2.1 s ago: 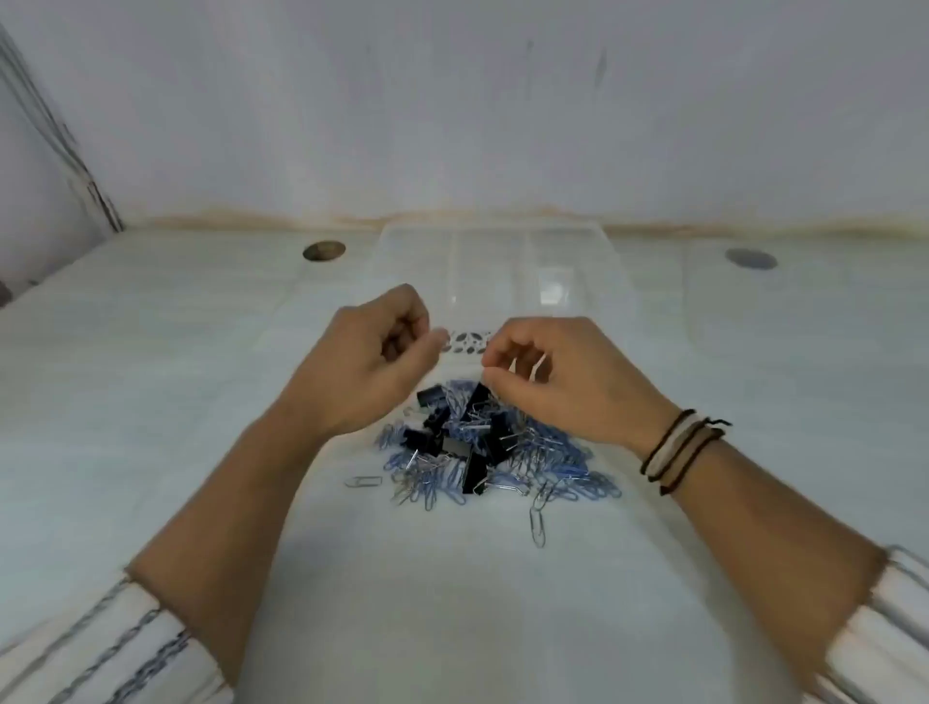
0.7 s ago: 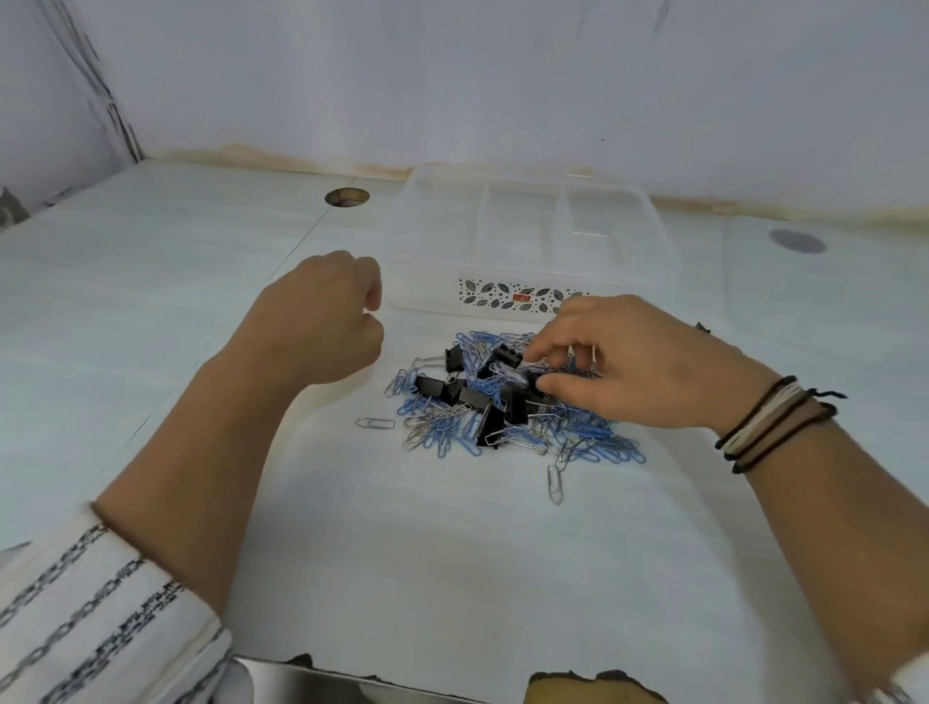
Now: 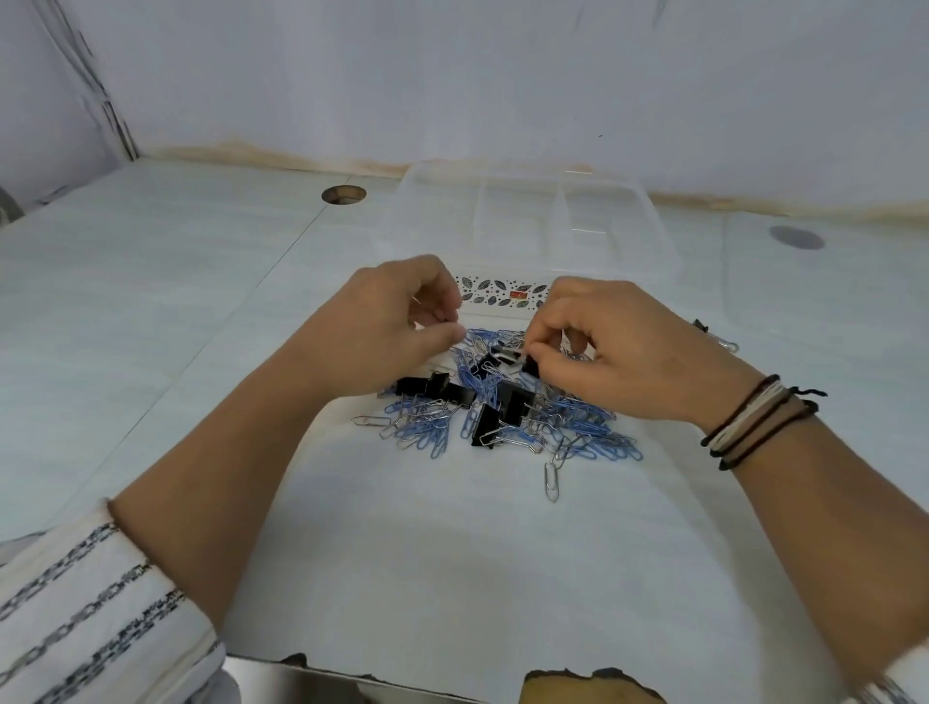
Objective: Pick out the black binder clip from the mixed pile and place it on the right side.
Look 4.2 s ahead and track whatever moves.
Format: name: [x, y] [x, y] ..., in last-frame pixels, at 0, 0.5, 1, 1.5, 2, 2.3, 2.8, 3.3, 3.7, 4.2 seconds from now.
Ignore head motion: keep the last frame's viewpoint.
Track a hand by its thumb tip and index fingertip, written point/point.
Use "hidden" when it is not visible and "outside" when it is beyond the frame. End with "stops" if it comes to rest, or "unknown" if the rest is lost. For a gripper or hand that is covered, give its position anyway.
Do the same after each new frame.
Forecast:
black binder clip: [531, 366] [658, 333] [667, 333] stops
black binder clip: [412, 386] [412, 386] [418, 383] [388, 316] [385, 323] [384, 327] [381, 333] hidden hidden hidden
black binder clip: [437, 385] [437, 385] [437, 385] [437, 385] [443, 378] [429, 373] [405, 345] [405, 345] hidden hidden
black binder clip: [457, 393] [457, 393] [457, 393] [457, 393] [457, 393] [457, 393] [457, 393] [457, 393] [455, 385] [397, 332]
black binder clip: [512, 412] [512, 412] [517, 400] [596, 345] hidden hidden hidden hidden [666, 365] [666, 365]
black binder clip: [512, 393] [512, 393] [512, 393] [512, 393] [512, 388] [513, 389] [549, 369] [567, 352] [704, 322] hidden
left hand: [462, 328]/[456, 311] [403, 313]/[401, 292] [433, 397]/[439, 372] [391, 332]/[410, 310] [448, 395]/[459, 368] [445, 386]/[448, 374] [419, 276]/[418, 280] [451, 308]/[432, 286] [478, 403]/[477, 373] [440, 345]/[437, 291]
right hand: [536, 353]/[531, 363] [657, 307]/[663, 320] [501, 425]/[506, 391] [588, 341]/[599, 329] [518, 399]/[494, 368] [515, 406]/[490, 370] [583, 345]/[549, 319] [560, 370]/[546, 358] [695, 329]/[674, 317] [511, 363]/[479, 331]

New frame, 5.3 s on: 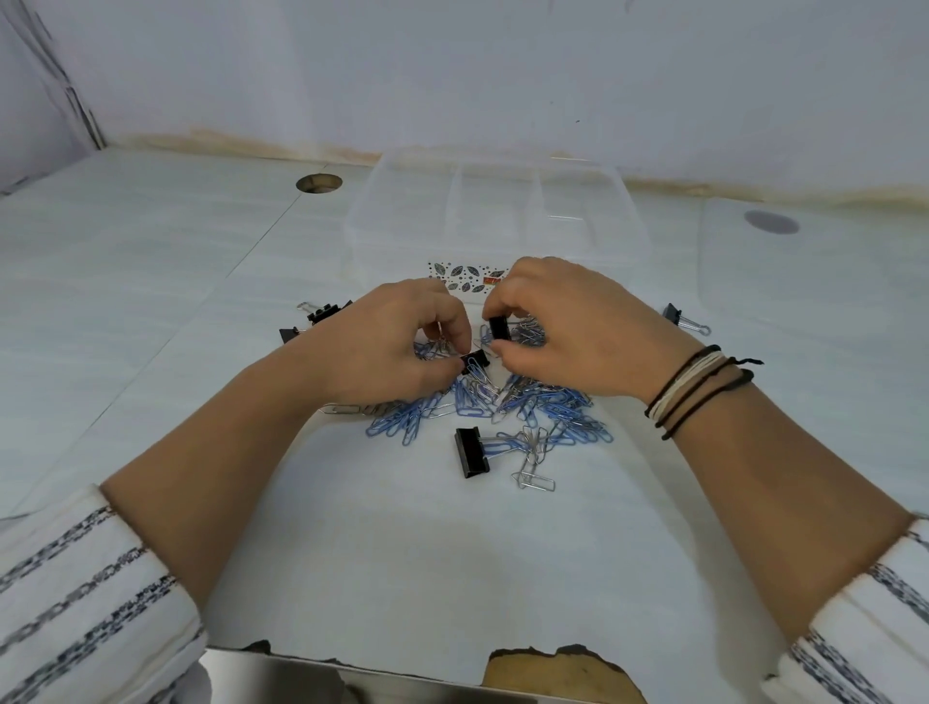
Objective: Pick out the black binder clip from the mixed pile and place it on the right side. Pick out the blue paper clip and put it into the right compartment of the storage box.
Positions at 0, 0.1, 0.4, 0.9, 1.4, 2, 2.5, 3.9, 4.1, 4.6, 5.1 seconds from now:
large black binder clip: [472, 451] [472, 451] [472, 451] [472, 451] [472, 451] [618, 282] hidden hidden hidden hidden hidden
black binder clip: [499, 327] [500, 316] [501, 304] [622, 285] hidden hidden hidden hidden hidden hidden hidden
black binder clip: [475, 360] [474, 360] [467, 353] [409, 290] [398, 310] stops
bunch of paper clips: hidden hidden hidden hidden hidden hidden hidden [511, 352] [500, 320] [546, 169] [591, 158]
bunch of paper clips: hidden hidden hidden hidden hidden hidden hidden [552, 345] [571, 304] [602, 251] [594, 219]
left hand: [459, 365]/[471, 346] [460, 365]/[486, 333] [457, 369]/[478, 339] [408, 306]/[415, 280] [419, 313]/[429, 289] [445, 331]/[456, 311] [494, 385]/[503, 326] [503, 358]/[516, 343] [499, 325]/[507, 315] [509, 183]/[512, 169] [593, 149]/[589, 147]
right hand: [491, 344]/[486, 318] [489, 331]/[486, 310] [488, 320]/[489, 295] [606, 297]/[615, 282] [512, 403]/[507, 365] [597, 304]/[622, 288] [588, 310]/[590, 295] [548, 357]/[540, 345] [567, 315]/[570, 306] [613, 253]/[607, 237] [613, 193]/[609, 186]

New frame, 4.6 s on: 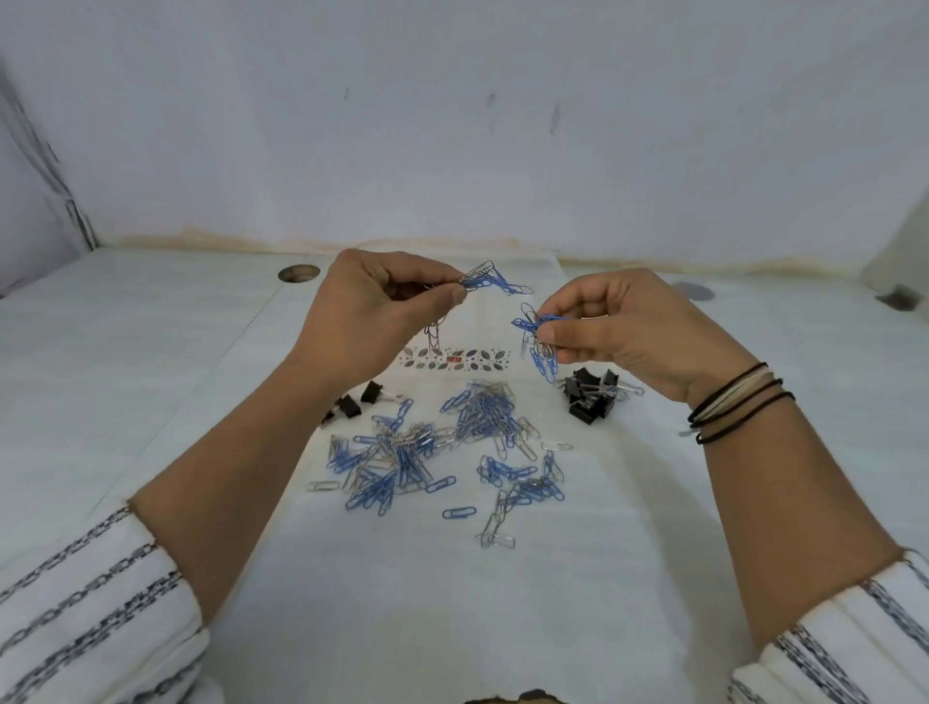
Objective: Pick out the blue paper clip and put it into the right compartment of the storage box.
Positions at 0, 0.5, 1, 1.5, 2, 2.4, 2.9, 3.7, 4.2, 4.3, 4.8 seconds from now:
bunch of paper clips: [486, 279] [528, 258] hidden hidden hidden hidden hidden hidden hidden hidden hidden
bunch of paper clips: [537, 337] [536, 303] [507, 311] [507, 311] hidden hidden hidden hidden hidden hidden hidden
bunch of paper clips: hidden hidden [487, 403] [487, 409] [517, 351] [536, 315] hidden hidden hidden hidden hidden
bunch of paper clips: hidden hidden hidden hidden [492, 413] [492, 413] [492, 413] [494, 380] [536, 306] [529, 323] hidden
left hand: [458, 289]/[459, 279] [528, 252]/[526, 250] [489, 365]/[500, 363] [475, 418]/[487, 403] [486, 343]/[496, 334] [529, 284]/[525, 264] [485, 374]/[483, 364] [479, 384]/[475, 385] [526, 299]/[513, 264] [509, 292]/[508, 265] [458, 412]/[448, 393]
right hand: [546, 339]/[540, 326] [549, 283]/[545, 277] [521, 360]/[501, 356] [490, 426]/[491, 401] [522, 352]/[516, 347] [557, 281]/[539, 266] [530, 372]/[504, 386] [521, 389]/[519, 390] [552, 294]/[547, 288] [573, 277]/[558, 273] [506, 397]/[484, 401]

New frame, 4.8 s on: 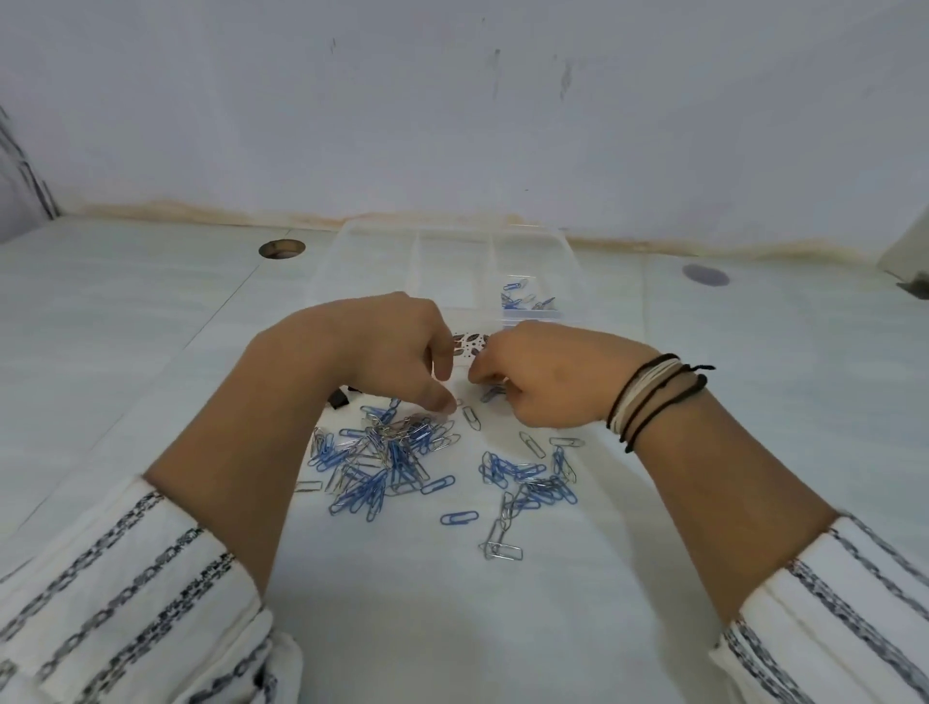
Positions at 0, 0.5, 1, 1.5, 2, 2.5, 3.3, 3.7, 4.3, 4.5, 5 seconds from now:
bunch of paper clips: [424, 431] [424, 431] [444, 417] [456, 387] [539, 301] hidden hidden hidden hidden hidden hidden
bunch of paper clips: hidden hidden hidden [506, 459] [506, 459] [506, 459] [473, 414] [522, 388] [535, 301] hidden hidden
left hand: [459, 403]/[447, 381] [434, 400]/[425, 376] [428, 428]/[435, 399] [443, 391]/[451, 383] [553, 256]/[543, 213] [464, 432]/[472, 381] [460, 419]/[476, 406] [448, 351]/[460, 350] [514, 244]/[521, 210] [459, 331]/[465, 335] [381, 427]/[389, 403]
right hand: [512, 386]/[486, 390] [528, 371]/[486, 370] [445, 440]/[454, 407] [510, 391]/[496, 387] [587, 257]/[552, 248] [533, 465]/[552, 425] [479, 431]/[487, 410] [523, 387]/[516, 378] [598, 255]/[564, 252] [524, 334]/[496, 345] [467, 420]/[413, 403]

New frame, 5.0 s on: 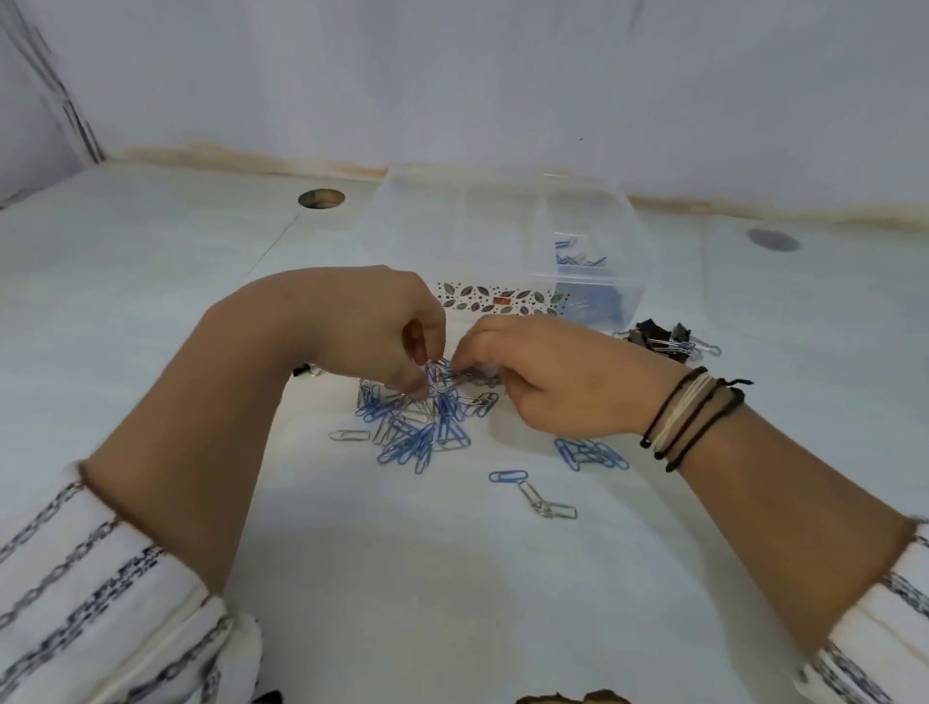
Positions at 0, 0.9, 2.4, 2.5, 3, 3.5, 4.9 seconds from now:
bunch of paper clips: [446, 395] [469, 408] [588, 258] hidden hidden hidden hidden
bunch of paper clips: hidden hidden [517, 401] [517, 401] [516, 400] [483, 403] hidden
left hand: [428, 382]/[436, 358] [463, 426]/[453, 396] [496, 389]/[485, 359] [475, 405]/[458, 355] [449, 422]/[435, 372] [479, 422]/[483, 392] [553, 334]/[552, 309]
right hand: [516, 380]/[459, 360] [481, 397]/[473, 390] [576, 377]/[545, 377] [572, 374]/[524, 374] [516, 421]/[516, 373] [493, 407]/[490, 387] [610, 297]/[584, 300]

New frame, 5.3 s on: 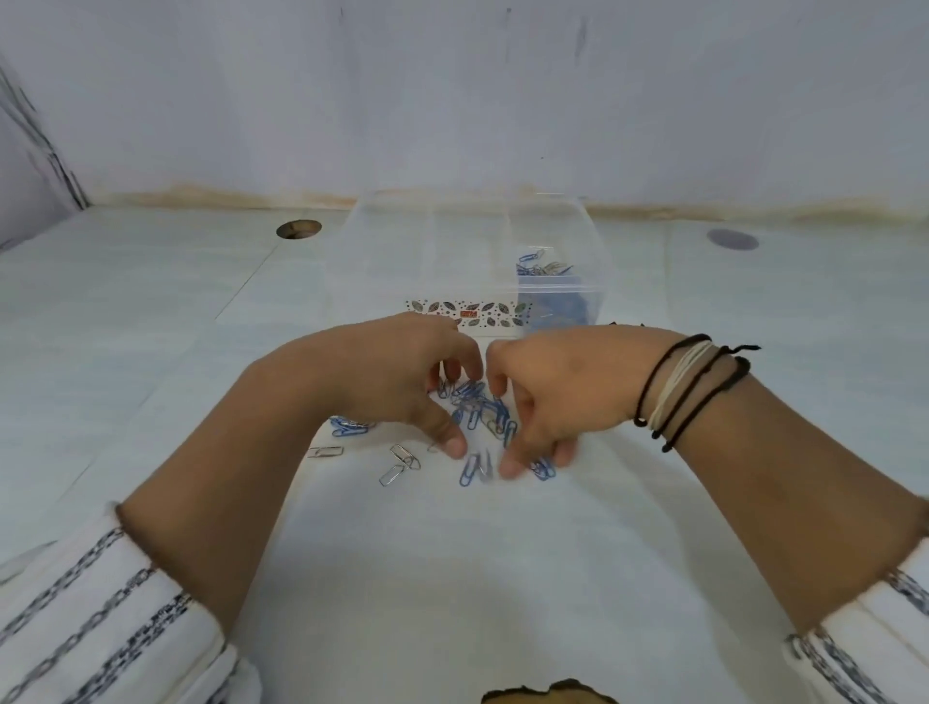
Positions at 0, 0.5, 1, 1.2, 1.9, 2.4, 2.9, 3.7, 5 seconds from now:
bunch of paper clips: [479, 409] [472, 402] [518, 326] [546, 237] [546, 264] hidden hidden hidden hidden
bunch of paper clips: hidden hidden [468, 336] [498, 230] hidden hidden hidden hidden hidden
bunch of paper clips: hidden hidden [482, 403] [482, 403] [482, 403] [482, 403] [468, 414] [496, 360] hidden
bunch of paper clips: hidden hidden [421, 410] [421, 410] [421, 410] [421, 410] [430, 397] [460, 372] hidden
left hand: [472, 455]/[483, 380] [447, 400]/[463, 396] [459, 340]/[467, 333] [493, 236]/[492, 228] [460, 345]/[462, 356] [436, 442]/[442, 381] [447, 431]/[454, 388] [454, 377]/[465, 371] [349, 440]/[361, 409]
right hand: [501, 479]/[498, 401] [476, 412]/[473, 391] [529, 326]/[514, 321] [563, 238]/[556, 229] [503, 350]/[469, 353] [525, 478]/[491, 385] [469, 440]/[454, 389] [507, 363]/[500, 359] [443, 475]/[430, 415]

